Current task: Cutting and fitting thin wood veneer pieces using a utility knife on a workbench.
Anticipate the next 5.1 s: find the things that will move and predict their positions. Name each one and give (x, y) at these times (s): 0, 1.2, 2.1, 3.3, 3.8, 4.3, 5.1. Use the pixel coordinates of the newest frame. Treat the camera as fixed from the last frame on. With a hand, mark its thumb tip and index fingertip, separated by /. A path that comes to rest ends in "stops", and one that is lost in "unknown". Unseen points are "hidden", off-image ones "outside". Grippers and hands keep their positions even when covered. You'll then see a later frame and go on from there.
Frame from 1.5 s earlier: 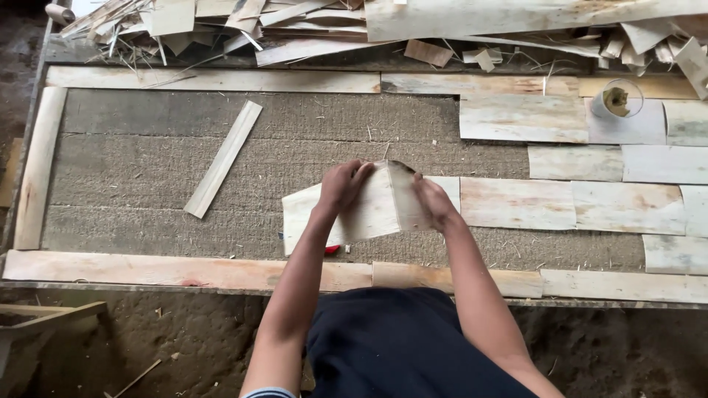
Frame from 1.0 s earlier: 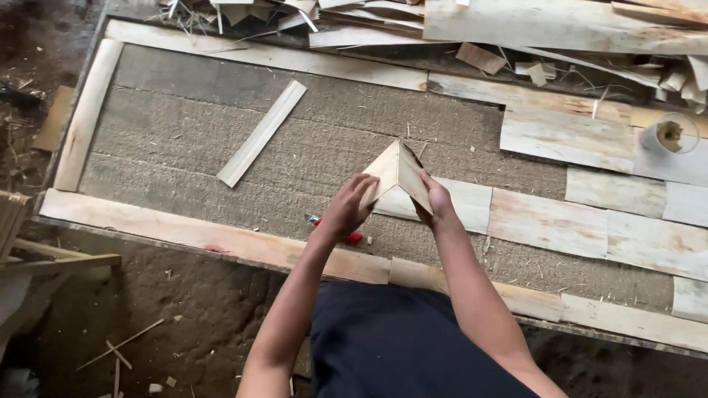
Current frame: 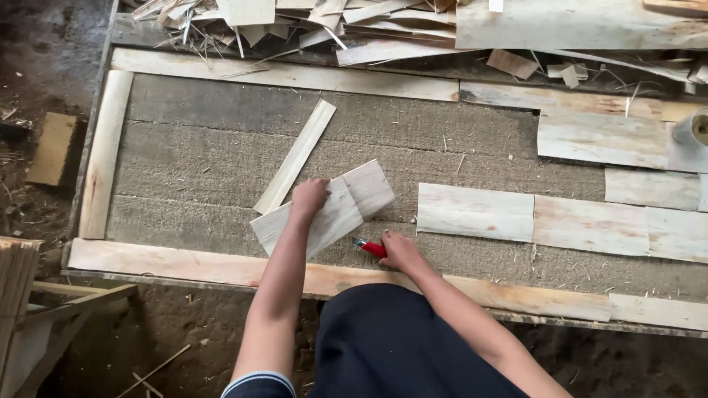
large rectangular veneer piece: (319, 216) (311, 216) (309, 220) (308, 219) (336, 205) (391, 225) (435, 231)
red utility knife: (374, 249) (360, 192) (361, 198) (386, 241) (377, 246) (385, 249) (397, 253)
left hand: (329, 194)/(331, 185) (345, 209)/(335, 179) (345, 207)/(333, 180) (332, 198)/(330, 183) (324, 165)/(319, 163) (371, 191)/(369, 182) (401, 203)/(405, 190)
right hand: (380, 264)/(384, 244) (351, 199)/(359, 199) (353, 206)/(361, 206) (382, 249)/(388, 244) (376, 234)/(380, 232) (422, 225)/(415, 230) (472, 252)/(470, 242)

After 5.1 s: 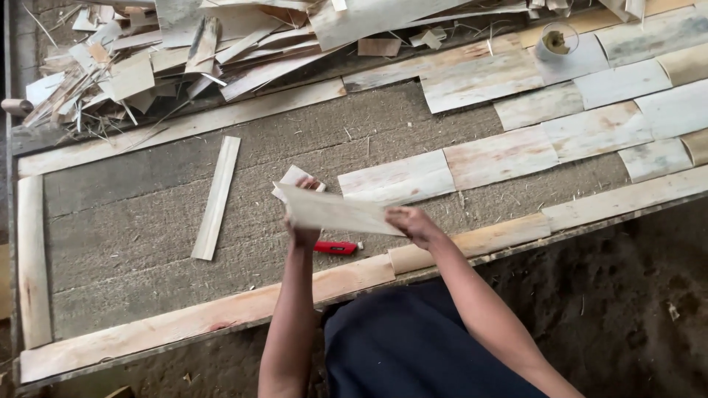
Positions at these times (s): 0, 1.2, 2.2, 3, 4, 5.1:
large rectangular veneer piece: (343, 211) (379, 122) (379, 99) stops
left hand: (295, 196)/(296, 183) (348, 144)/(329, 130) (349, 120)/(332, 109) (357, 136)/(335, 112) stops
right hand: (387, 217)/(386, 210) (427, 114)/(424, 106) (421, 86)/(419, 85) (422, 88)/(421, 88) (423, 91)/(422, 90) (423, 96)/(423, 91)

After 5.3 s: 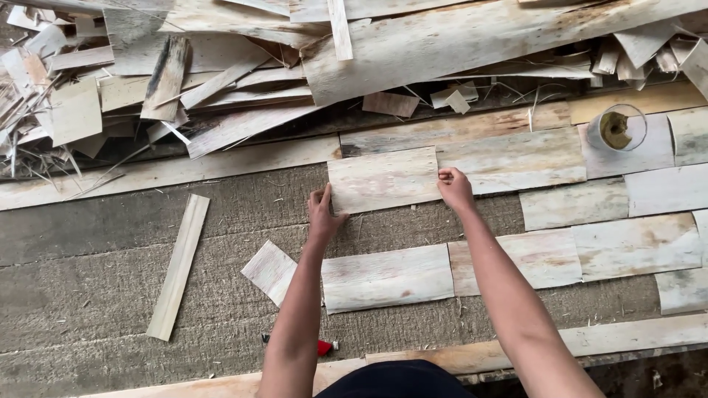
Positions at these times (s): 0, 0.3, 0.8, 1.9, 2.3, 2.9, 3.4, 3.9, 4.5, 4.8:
large rectangular veneer piece: (384, 180) (384, 180) (385, 182) (312, 258) (233, 303) (192, 310) (160, 314) (156, 325) (205, 311) (228, 302)
red utility knife: (321, 347) (321, 347) (321, 347) (321, 347) (321, 347) (299, 308) (290, 274) (200, 272) (266, 293) (283, 281)
small square veneer offcut: (270, 271) (270, 271) (270, 271) (270, 271) (270, 271) (270, 271) (277, 275) (176, 257) (82, 333) (82, 333)
left hand: (348, 219)/(330, 184) (345, 221)/(329, 185) (343, 209)/(330, 186) (314, 322)/(302, 316) (246, 349)/(231, 340) (200, 354)/(188, 347) (167, 360)/(155, 352) (160, 368)/(151, 358) (204, 355)/(194, 338) (224, 347)/(213, 334)
right hand: (438, 185)/(437, 174) (439, 185)/(437, 173) (439, 185)/(436, 174) (346, 294)/(350, 283) (294, 352)/(301, 343) (275, 346)/(285, 345) (265, 314)/(282, 281) (149, 303)/(163, 296) (230, 325)/(239, 314) (254, 315)/(260, 304)

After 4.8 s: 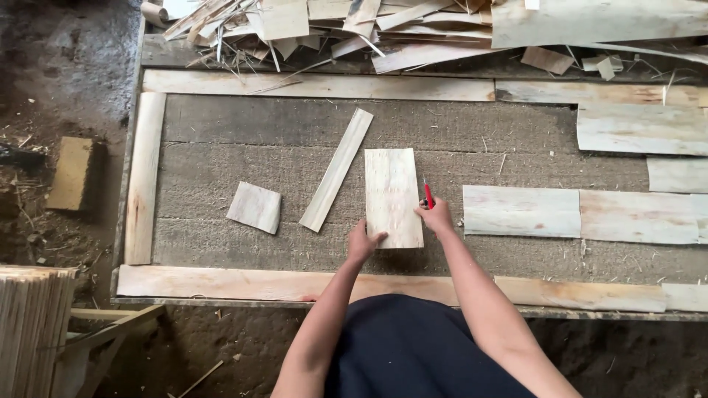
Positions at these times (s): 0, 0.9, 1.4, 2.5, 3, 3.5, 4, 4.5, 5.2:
large rectangular veneer piece: (394, 198) (394, 196) (398, 184) (393, 189) stops
red utility knife: (428, 197) (432, 196) (425, 191) (439, 187) (428, 170) (408, 151) (406, 154) (412, 176) (415, 185)
left hand: (388, 235)/(371, 226) (386, 211)/(372, 194) (403, 181)/(392, 180) (387, 201)/(365, 180) (406, 203)/(401, 169) (405, 203)/(399, 168) (404, 202)/(399, 170) (401, 200)/(400, 170) (405, 208)/(405, 180)
right hand: (417, 212)/(420, 205) (423, 208)/(430, 203) (409, 202)/(416, 199) (427, 193)/(432, 193) (421, 170)/(425, 178) (406, 153)/(413, 158) (401, 162)/(408, 163) (411, 181)/(417, 184) (413, 190)/(417, 194)

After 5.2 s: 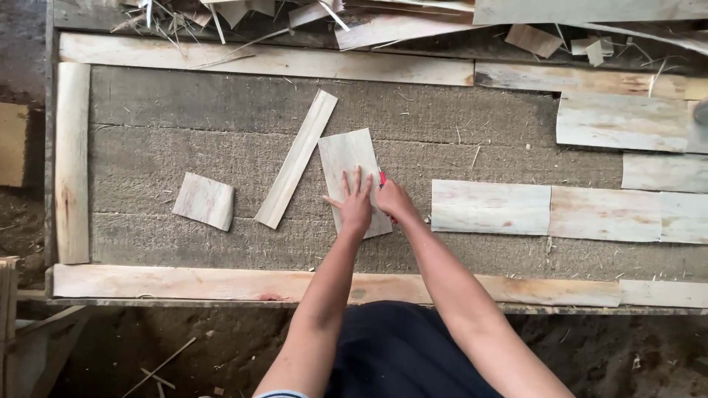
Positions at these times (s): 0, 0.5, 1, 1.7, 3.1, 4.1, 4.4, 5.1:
large rectangular veneer piece: (355, 185) (354, 188) (353, 185) (356, 186) (344, 199) (319, 197) (340, 205) (359, 186)
red utility knife: (383, 181) (386, 199) (389, 205) (397, 234) (414, 223) (405, 201) (315, 185) (395, 197)
thin veneer sliver: hidden (392, 185) (392, 185) (392, 185) (392, 185) (403, 182) (341, 200) (199, 240)
left hand: (371, 207)/(371, 177) (372, 214)/(370, 184) (377, 222)/(375, 188) (378, 221)/(374, 188) (325, 219)/(321, 211) (301, 217)/(296, 208) (320, 215)/(316, 207) (345, 211)/(341, 193)
right hand: (377, 192)/(383, 194) (384, 204)/(387, 209) (384, 216)/(387, 218) (387, 247)/(392, 248) (405, 226)/(412, 230) (390, 209)/(392, 210) (300, 204)/(307, 199) (373, 201)/(384, 198)

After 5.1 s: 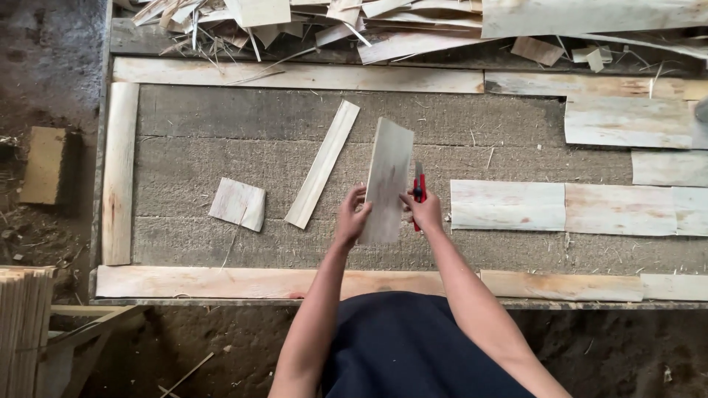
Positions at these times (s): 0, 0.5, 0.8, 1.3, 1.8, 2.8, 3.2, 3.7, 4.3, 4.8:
large rectangular veneer piece: (386, 181) (374, 171) (378, 173) (384, 176) (383, 173) stops
red utility knife: (419, 192) (432, 195) (411, 204) (428, 197) (437, 182) (411, 132) (409, 132) (409, 132) (407, 129) (406, 144)
left hand: (374, 204)/(370, 188) (379, 197)/(369, 179) (361, 210)/(345, 192) (379, 220)/(361, 200) (396, 189)/(399, 158) stops
right hand: (399, 196)/(409, 194) (413, 195)/(419, 196) (396, 211)/(402, 209) (415, 205)/(420, 201) (428, 178)/(428, 185) (403, 141)/(408, 146) (400, 144)/(408, 147) (402, 142)/(406, 147) (400, 142)/(411, 140) (401, 155)/(407, 155)

